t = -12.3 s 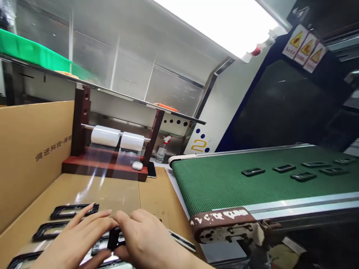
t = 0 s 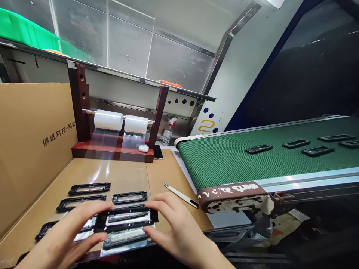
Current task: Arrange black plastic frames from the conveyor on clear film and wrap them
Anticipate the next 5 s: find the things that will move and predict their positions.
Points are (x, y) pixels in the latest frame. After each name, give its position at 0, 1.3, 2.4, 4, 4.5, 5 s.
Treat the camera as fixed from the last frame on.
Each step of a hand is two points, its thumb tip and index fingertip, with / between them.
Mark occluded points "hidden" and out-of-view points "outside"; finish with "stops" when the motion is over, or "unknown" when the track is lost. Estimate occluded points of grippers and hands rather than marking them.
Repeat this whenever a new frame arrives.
black plastic frame: (126, 218) (131, 182) hidden (132, 188) stops
black plastic frame: (259, 149) (259, 149) (259, 149) (259, 146) (170, 68) (148, 75)
left hand: (100, 227)/(108, 201) (120, 166)/(126, 175) (126, 204)/(129, 187) (126, 204)/(130, 189) unknown
right hand: (145, 221)/(145, 203) (142, 189)/(140, 180) (125, 176)/(127, 172) (251, 148)/(259, 146) (196, 94)/(190, 80) (184, 111)/(181, 96)

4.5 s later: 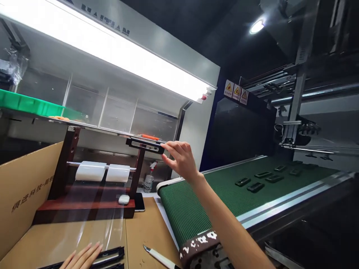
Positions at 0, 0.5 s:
black plastic frame: (145, 146) (129, 166)
right hand: (163, 155)/(159, 146) (153, 172)/(150, 164)

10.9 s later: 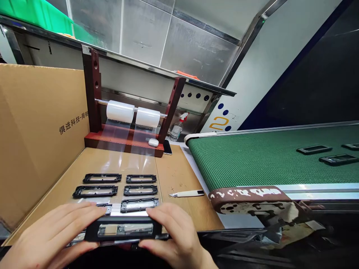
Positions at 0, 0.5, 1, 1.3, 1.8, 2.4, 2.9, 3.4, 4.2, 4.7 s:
black plastic frame: (125, 229) (132, 189) (126, 187) (125, 188) (124, 194) (121, 203) (116, 167) (111, 168) stops
right hand: (143, 248)/(148, 212) (153, 201)/(154, 178) (146, 200)/(151, 177) (146, 200)/(149, 178) (142, 207)/(147, 181) (146, 201)/(138, 208) (125, 174)/(124, 165) (120, 171)/(119, 163) (138, 168)/(136, 159) (192, 194)/(187, 197)

